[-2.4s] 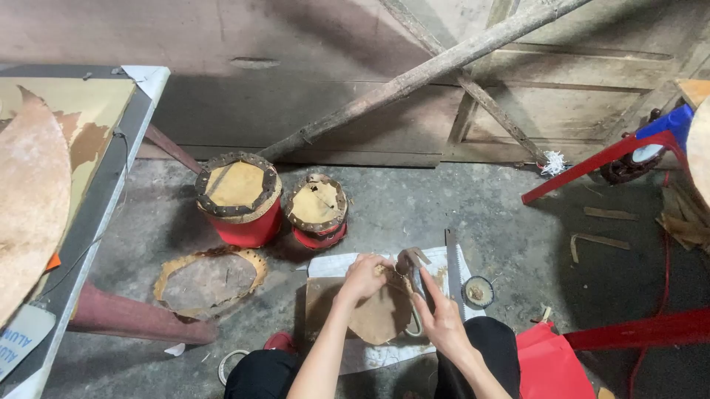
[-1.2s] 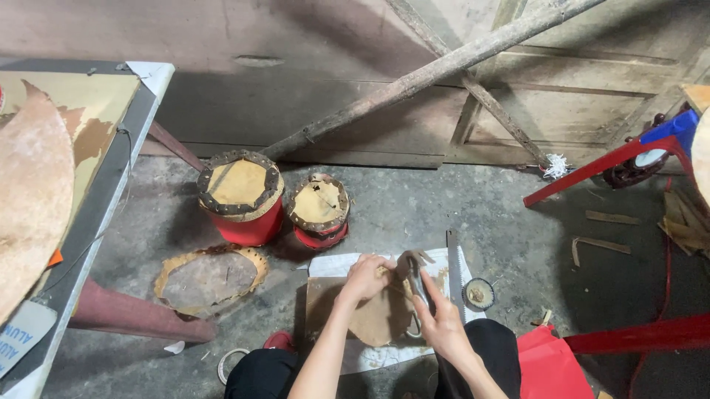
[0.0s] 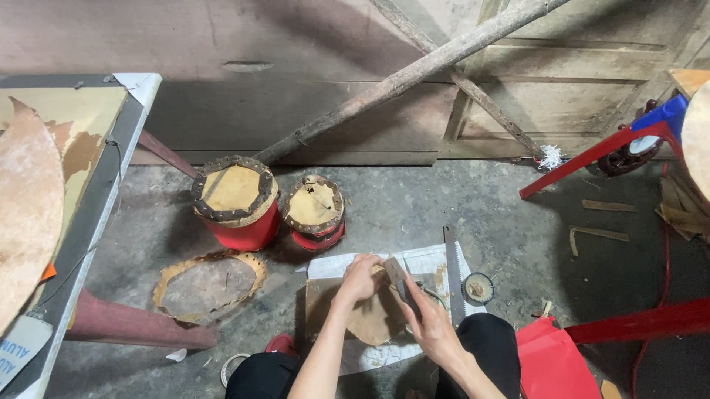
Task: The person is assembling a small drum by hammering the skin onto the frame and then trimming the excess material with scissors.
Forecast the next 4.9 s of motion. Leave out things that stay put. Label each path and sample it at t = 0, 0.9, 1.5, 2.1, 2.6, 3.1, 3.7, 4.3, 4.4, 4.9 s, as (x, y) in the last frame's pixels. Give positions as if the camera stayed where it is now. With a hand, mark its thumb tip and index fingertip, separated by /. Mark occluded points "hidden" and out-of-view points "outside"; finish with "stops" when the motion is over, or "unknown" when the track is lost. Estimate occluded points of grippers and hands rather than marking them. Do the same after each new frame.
claw hammer: (407, 295) (412, 293) (417, 289) (415, 288) (415, 281) (413, 305) (416, 296) (411, 293) stops
right hand: (403, 309)/(405, 276) (407, 305)/(411, 272) (410, 297)/(413, 265) (413, 299)/(411, 269) (414, 293)/(410, 262) (412, 323)/(416, 288) (413, 312)/(417, 280) (409, 309)/(414, 273) (407, 309)/(411, 275) (407, 314)/(412, 280)

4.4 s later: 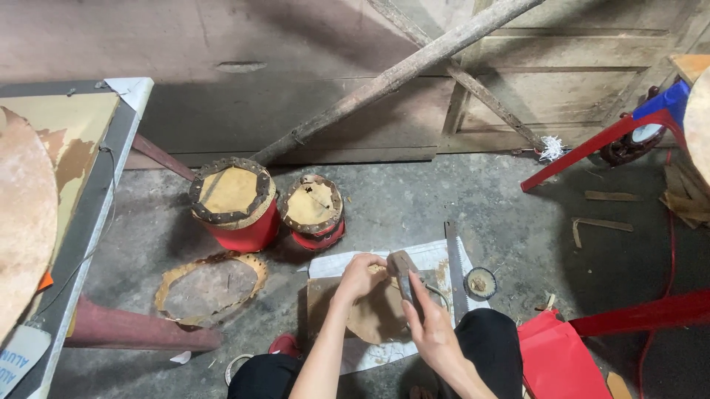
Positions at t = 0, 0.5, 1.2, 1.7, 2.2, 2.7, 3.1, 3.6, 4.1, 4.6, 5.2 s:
claw hammer: (409, 293) (410, 297) (423, 289) (422, 281) (421, 283) (417, 289) (418, 289) (427, 289) (426, 283) (414, 287) (417, 286)
right hand: (406, 308)/(410, 274) (407, 313)/(411, 278) (418, 302)/(426, 266) (419, 293)/(423, 259) (416, 296)/(419, 265) (413, 302)/(418, 268) (417, 300)/(419, 267) (422, 303)/(435, 261) (419, 296)/(425, 259) (410, 300)/(410, 263) (414, 298)/(416, 261)

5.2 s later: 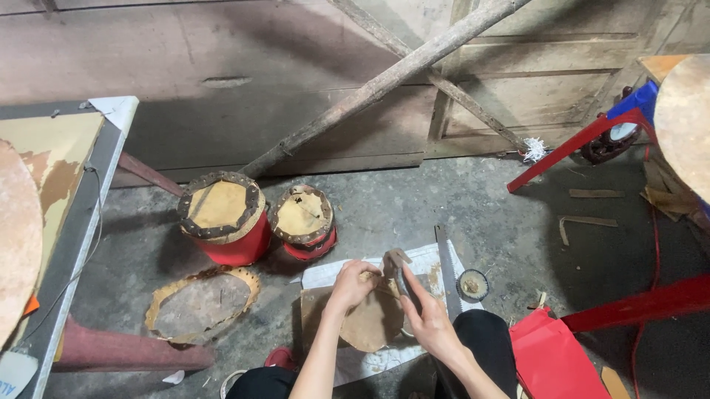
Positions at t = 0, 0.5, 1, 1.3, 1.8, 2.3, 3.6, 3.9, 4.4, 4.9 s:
right hand: (404, 303)/(404, 266) (398, 312)/(394, 275) (406, 306)/(404, 269) (400, 311)/(397, 274) (403, 313)/(403, 277) (405, 310)/(403, 273) (403, 307)/(403, 271) (404, 306)/(407, 267) (403, 308)/(404, 271) (396, 316)/(395, 279)

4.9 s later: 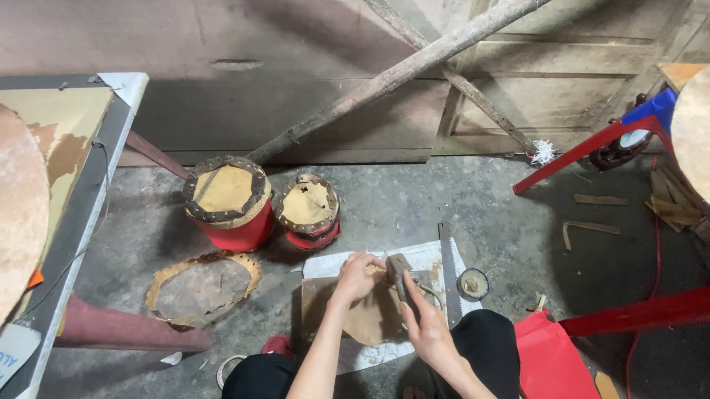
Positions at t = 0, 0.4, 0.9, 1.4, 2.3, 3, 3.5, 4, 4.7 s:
claw hammer: (406, 295) (408, 290) (411, 290) (409, 292) (410, 295) (412, 291) (412, 290) (465, 293) (519, 316)
left hand: (381, 278)/(382, 270) (383, 277)/(384, 268) (380, 278)/(384, 269) (383, 279)/(385, 270) (381, 278)/(384, 268) (381, 276)/(383, 268) (380, 276)/(384, 268) (382, 274)/(383, 269) (333, 279)/(342, 262)
right hand: (405, 311)/(405, 275) (407, 306)/(410, 269) (409, 308)/(412, 272) (409, 309)/(410, 271) (410, 312)/(412, 275) (412, 307)/(412, 272) (412, 307)/(413, 274) (461, 306)/(468, 268) (520, 324)/(528, 284)

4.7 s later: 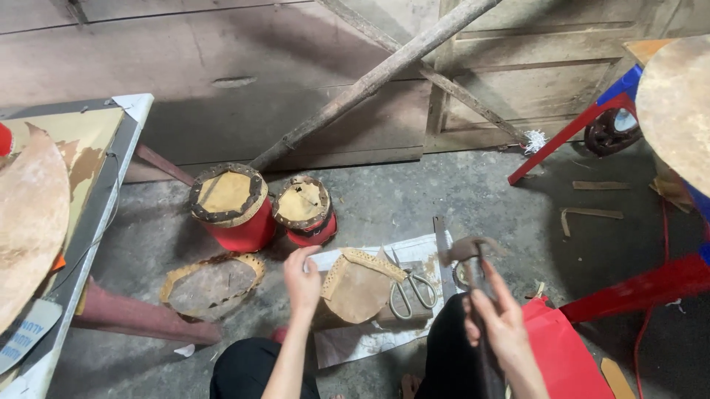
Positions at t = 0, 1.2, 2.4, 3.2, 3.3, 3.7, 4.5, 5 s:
claw hammer: (478, 288) (535, 348) (390, 281) (392, 284) (392, 285) (391, 285) (384, 276) (381, 275)
left hand: (312, 265)/(320, 250) (357, 265)/(358, 258) (354, 268)/(367, 260) (355, 268)/(366, 265) (356, 267)/(366, 264) (354, 269)/(365, 264) (357, 267)/(366, 263) (350, 269)/(369, 259)
right hand: (477, 294)/(488, 258) (530, 349)/(547, 335) (383, 296)/(393, 264) (384, 297)/(391, 269) (384, 297)/(392, 269) (384, 299)/(393, 268) (379, 289)/(386, 258) (380, 291)/(383, 260)

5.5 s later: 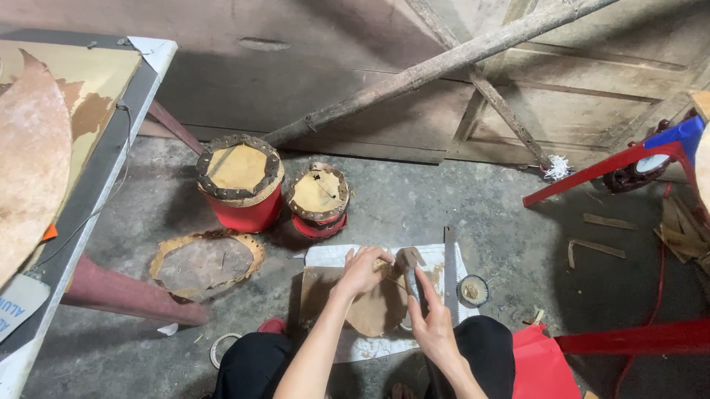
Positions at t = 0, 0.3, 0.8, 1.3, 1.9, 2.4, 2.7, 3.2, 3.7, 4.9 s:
claw hammer: (415, 288) (420, 284) (420, 283) (414, 291) (418, 280) (427, 282) (427, 285) (432, 285) (438, 285) (421, 300)
right hand: (412, 303)/(417, 270) (416, 302)/(422, 269) (417, 301)/(423, 266) (413, 306)/(415, 270) (415, 293)/(416, 257) (418, 295)/(424, 264) (421, 296)/(425, 269) (426, 291)/(431, 264) (437, 284)/(430, 262) (415, 315)/(423, 285)

